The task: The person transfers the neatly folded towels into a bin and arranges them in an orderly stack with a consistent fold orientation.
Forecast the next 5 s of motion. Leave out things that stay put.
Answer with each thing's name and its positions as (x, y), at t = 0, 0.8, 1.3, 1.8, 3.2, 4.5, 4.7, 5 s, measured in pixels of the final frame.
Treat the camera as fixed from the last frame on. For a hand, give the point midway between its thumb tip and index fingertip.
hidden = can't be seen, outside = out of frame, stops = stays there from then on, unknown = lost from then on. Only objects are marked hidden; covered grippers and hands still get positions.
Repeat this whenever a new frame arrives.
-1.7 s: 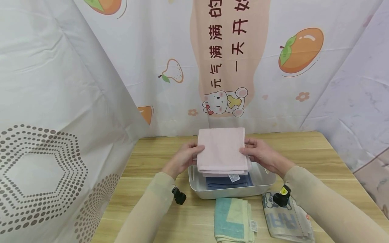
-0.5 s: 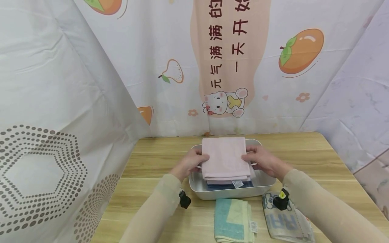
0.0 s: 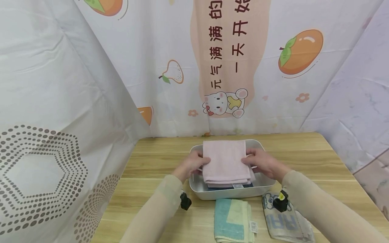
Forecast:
left hand: (208, 160) (209, 170) (208, 172) (207, 173) (196, 156) (190, 164) stops
right hand: (241, 159) (240, 166) (242, 167) (245, 171) (255, 160) (280, 166) (284, 171) (287, 179)

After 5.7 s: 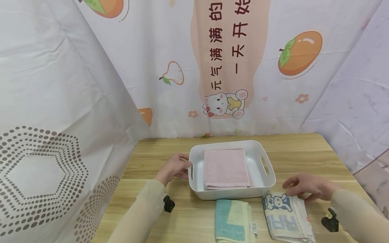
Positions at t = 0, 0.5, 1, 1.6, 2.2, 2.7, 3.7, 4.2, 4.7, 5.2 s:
cream towel with blue cartoon print: (288, 218) (288, 218) (288, 218) (288, 218) (286, 217) (287, 217) (284, 215) (282, 211) (281, 207) (280, 204)
right hand: (287, 191) (288, 196) (292, 199) (294, 204) (291, 203) (291, 202) (287, 199) (286, 195) (285, 192) (284, 191)

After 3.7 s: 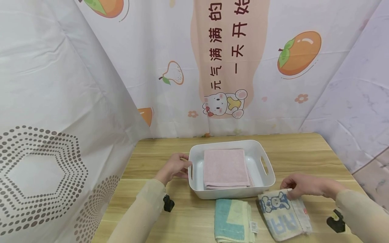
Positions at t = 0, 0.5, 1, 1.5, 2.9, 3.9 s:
cream towel with blue cartoon print: (283, 214) (281, 211) (280, 207) (279, 203) (274, 195) (267, 187)
left hand: (190, 163) (189, 162) (189, 161) (189, 161) (189, 157) (201, 151)
right hand: (287, 199) (285, 194) (284, 192) (284, 190) (281, 181) (276, 172)

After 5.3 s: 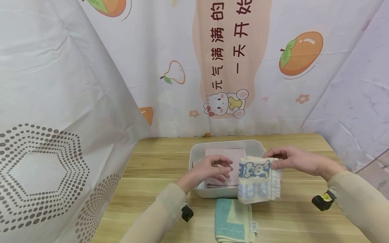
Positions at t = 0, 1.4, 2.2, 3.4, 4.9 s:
cream towel with blue cartoon print: (259, 180) (247, 176) (240, 169) (235, 163) (229, 164)
left hand: (231, 169) (234, 172) (231, 165) (224, 159) (215, 159)
right hand: (268, 166) (254, 162) (253, 154) (248, 158) (241, 156)

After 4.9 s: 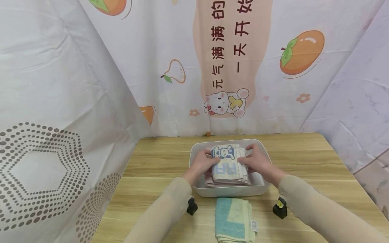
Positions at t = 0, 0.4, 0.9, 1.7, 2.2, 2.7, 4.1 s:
left hand: (215, 158) (213, 157) (215, 160) (214, 165) (212, 167) (210, 167) (211, 204)
right hand: (242, 155) (238, 158) (234, 163) (236, 167) (242, 168) (247, 166) (260, 192)

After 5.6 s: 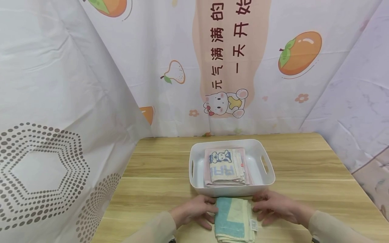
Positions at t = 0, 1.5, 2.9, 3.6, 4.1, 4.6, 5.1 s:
teal and yellow towel: (234, 220) (238, 219) (238, 201) (234, 189) (230, 177) (229, 167) (229, 162)
left hand: (216, 210) (227, 209) (228, 195) (225, 181) (223, 167) (220, 159) (212, 151)
right hand: (255, 206) (247, 210) (248, 192) (244, 172) (242, 163) (243, 159) (243, 155)

